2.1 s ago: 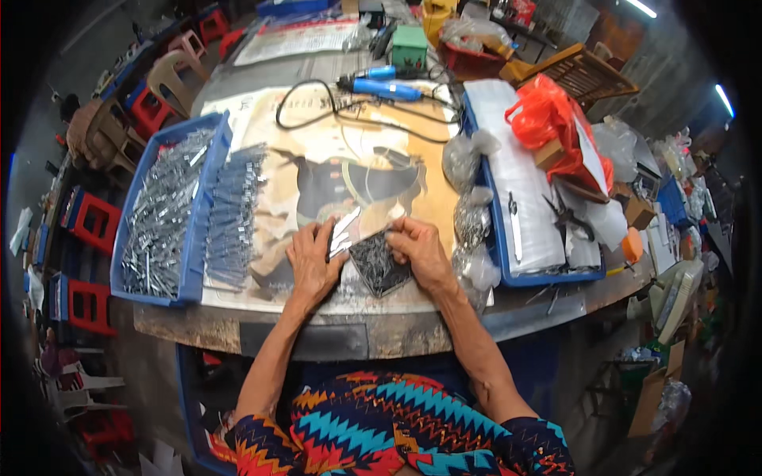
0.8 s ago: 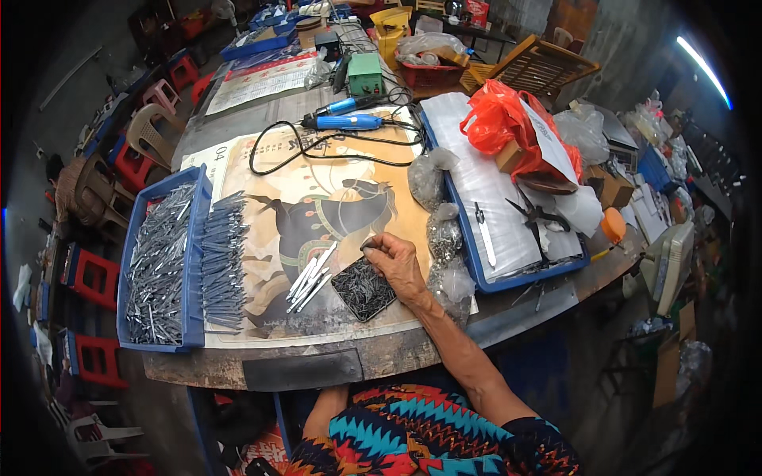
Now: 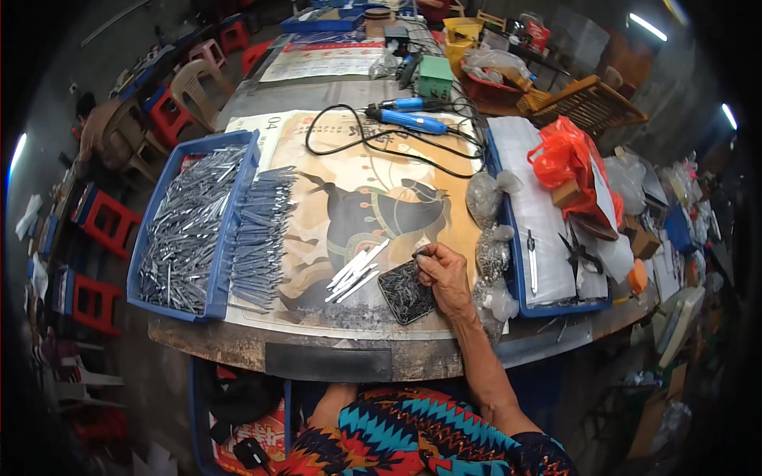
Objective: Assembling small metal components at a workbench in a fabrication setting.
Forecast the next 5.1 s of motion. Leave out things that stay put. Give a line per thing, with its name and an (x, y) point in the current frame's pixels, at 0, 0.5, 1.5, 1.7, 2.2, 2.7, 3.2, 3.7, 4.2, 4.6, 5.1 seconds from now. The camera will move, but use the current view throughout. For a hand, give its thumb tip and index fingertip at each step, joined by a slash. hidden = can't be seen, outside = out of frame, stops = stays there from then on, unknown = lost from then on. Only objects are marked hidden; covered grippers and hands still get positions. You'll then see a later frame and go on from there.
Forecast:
bunch of slim silver metal rods: (366, 256) (366, 256) (366, 256) (366, 256) (366, 256) (366, 256) (375, 251) (384, 247) (367, 255) (374, 257) (374, 255)
small dark metal pin: (416, 253) (415, 253) (411, 255) (409, 257) (410, 246) (411, 248) (410, 248) (409, 245) (396, 252) (391, 235) (433, 233)
left hand: (384, 360)/(386, 350) (369, 363)/(371, 349) (366, 381)/(367, 362) (363, 382)/(366, 363) (379, 395)/(390, 382) (383, 334)/(395, 323) (381, 243)/(376, 236) (383, 248)/(379, 243) (367, 259)/(370, 253) (374, 263)/(375, 258) (373, 261)/(377, 257)
right hand: (418, 259)/(416, 257) (419, 257)/(417, 255) (418, 257)/(414, 255) (414, 260)/(412, 257) (413, 250)/(410, 248) (413, 253)/(410, 252) (412, 254)/(410, 252) (413, 250)/(411, 248) (405, 253)/(400, 248) (398, 243)/(395, 238) (428, 244)/(425, 238)

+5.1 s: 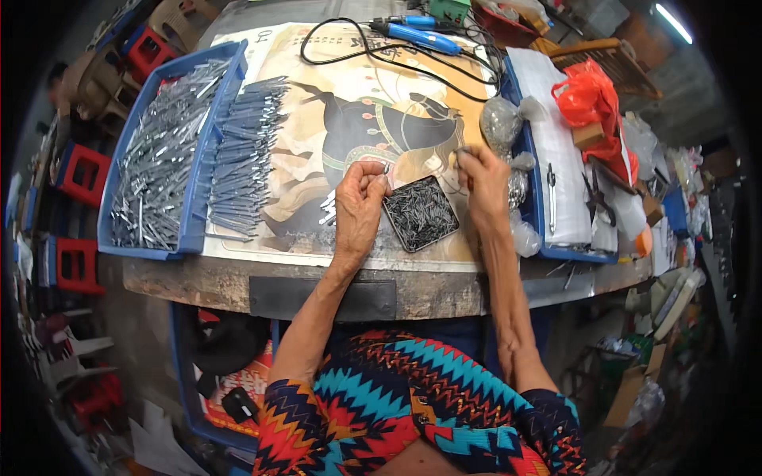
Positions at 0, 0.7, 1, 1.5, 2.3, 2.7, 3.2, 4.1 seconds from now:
bunch of slim silver metal rods: (385, 170) (398, 177) (408, 181) (409, 183) (412, 188) (352, 161) (350, 163) (356, 168)
small dark metal pin: (456, 151) (414, 165) (414, 171) (415, 175) (417, 183) hidden hidden hidden
left hand: (384, 177)/(388, 173) (398, 183)/(397, 178) (406, 187)/(405, 181) (407, 188)/(405, 184) (407, 191)/(407, 188) (352, 171)/(354, 163) (350, 168)/(343, 160) (354, 173)/(349, 169)
right hand: (449, 162)/(445, 156) (427, 158)/(417, 159) (425, 164)/(416, 165) (422, 167)/(414, 169) (425, 175)/(427, 173) (435, 162)/(432, 164) (419, 178)/(419, 177) (472, 123)/(467, 131)

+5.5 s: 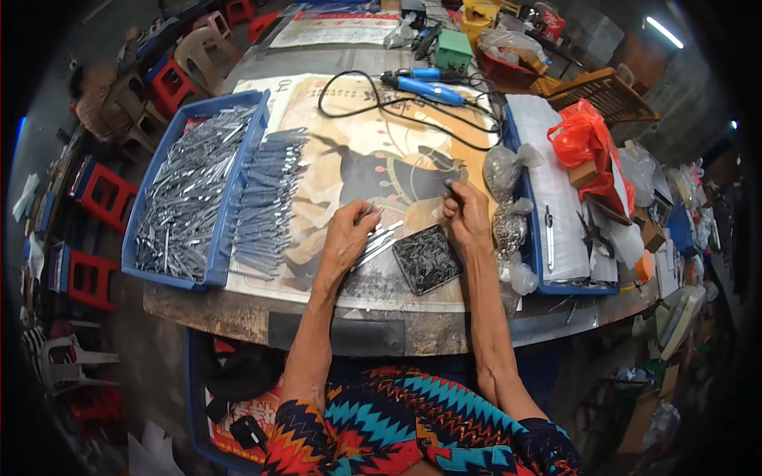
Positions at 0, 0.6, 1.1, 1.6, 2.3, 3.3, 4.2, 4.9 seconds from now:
bunch of slim silver metal rods: (370, 211) (383, 208) (430, 235) (380, 212) (386, 220) (395, 228) stops
left hand: (374, 218)/(372, 222) (391, 210)/(393, 217) (438, 246)/(441, 244) (396, 219)/(396, 218) (401, 227)/(399, 227) (411, 238)/(408, 236) stops
right hand: (447, 186)/(442, 186) (380, 251)/(364, 260) (370, 302)/(336, 315) (415, 245)/(401, 248) (439, 246)/(440, 242) (429, 251)/(428, 245) (437, 246)/(435, 244) (424, 245)/(423, 241)

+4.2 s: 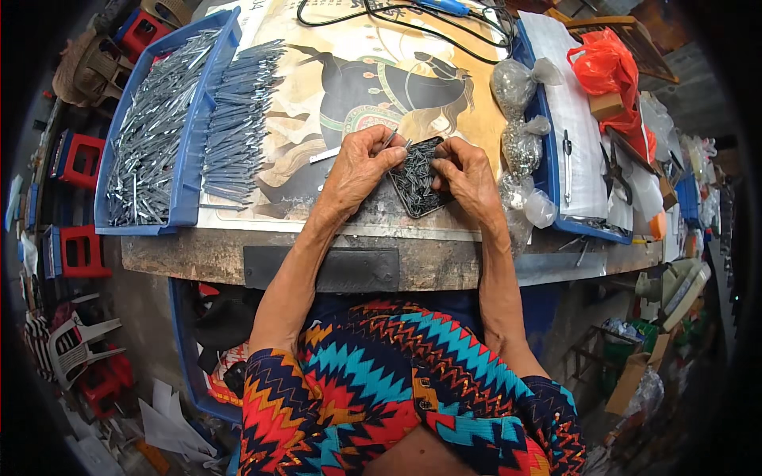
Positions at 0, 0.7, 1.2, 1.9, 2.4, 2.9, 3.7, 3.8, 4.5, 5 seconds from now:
bunch of slim silver metal rods: (388, 140) (394, 140) (392, 141) (399, 148) (401, 148) (401, 140) (335, 116) (335, 117) (356, 134) (357, 129)
left hand: (407, 152)/(403, 149) (410, 153)/(409, 150) (410, 150)/(406, 147) (415, 159)/(413, 155) (409, 159)/(408, 158) (405, 149)/(403, 150) (341, 125)/(335, 125) (339, 127)/(333, 122) (343, 148)/(347, 135) (355, 140)/(353, 130)
right hand: (437, 162)/(436, 161) (423, 160)/(421, 156) (415, 163)/(420, 156) (437, 136)/(432, 139) (433, 138)/(429, 141) (428, 137)/(424, 144) (426, 166)/(427, 160) (427, 164)/(430, 158) (425, 172)/(431, 163) (428, 170)/(438, 163)

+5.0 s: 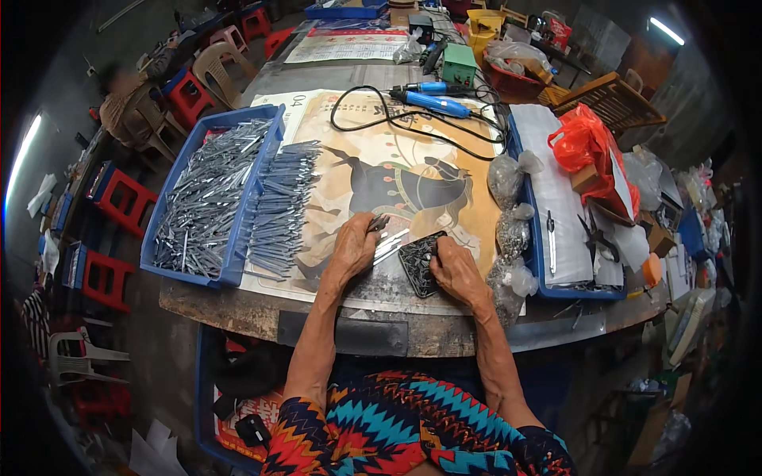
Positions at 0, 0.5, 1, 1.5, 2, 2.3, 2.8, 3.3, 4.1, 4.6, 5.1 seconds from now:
bunch of slim silver metal rods: (377, 224) (388, 225) (395, 226) (407, 235) (406, 238) (405, 238) (407, 239) (406, 237) (372, 223) (368, 217) (371, 225)
left hand: (376, 233)/(374, 224) (399, 233)/(395, 234) (410, 237)/(409, 234) (423, 248)/(424, 242) (425, 252)/(421, 249) (424, 250)/(421, 247) (421, 247)/(422, 249) (421, 245)/(423, 248) (385, 219)/(389, 224) (373, 223)/(367, 224) (370, 237)/(364, 224)
right hand: (434, 258)/(442, 251) (436, 257)/(432, 248) (436, 243)/(432, 246) (438, 239)/(434, 233) (441, 228)/(437, 228) (438, 230)/(434, 231) (437, 231)/(432, 233) (431, 235)/(430, 238) (436, 242)/(436, 239) (429, 248)/(435, 243) (428, 252)/(434, 248)

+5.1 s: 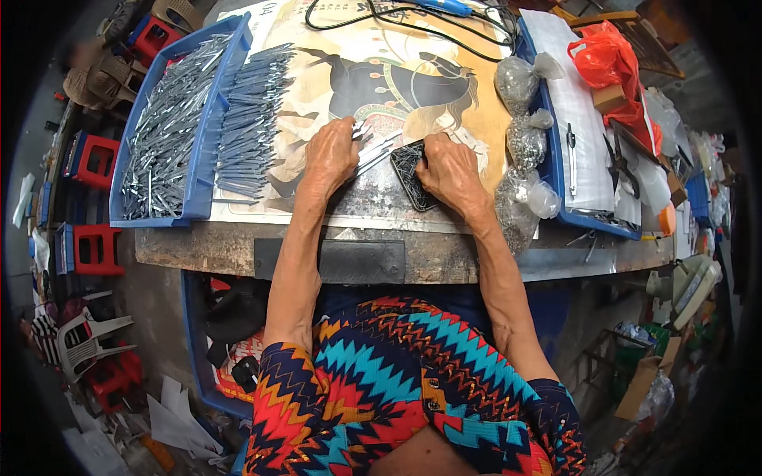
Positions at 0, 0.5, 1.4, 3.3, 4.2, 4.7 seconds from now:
bunch of slim silver metal rods: (357, 129) (354, 123) (360, 117) (402, 144) (370, 121) (356, 121)
left hand: (357, 142)/(349, 128) (360, 136)/(355, 139) (390, 126)/(391, 128) (426, 159)/(422, 154) (389, 125)/(393, 130) (367, 125)/(367, 134)
right hand: (426, 158)/(434, 154) (433, 155)/(443, 154) (429, 141)/(428, 139) (444, 128)/(440, 130) (438, 157)/(438, 154) (430, 161)/(438, 159)

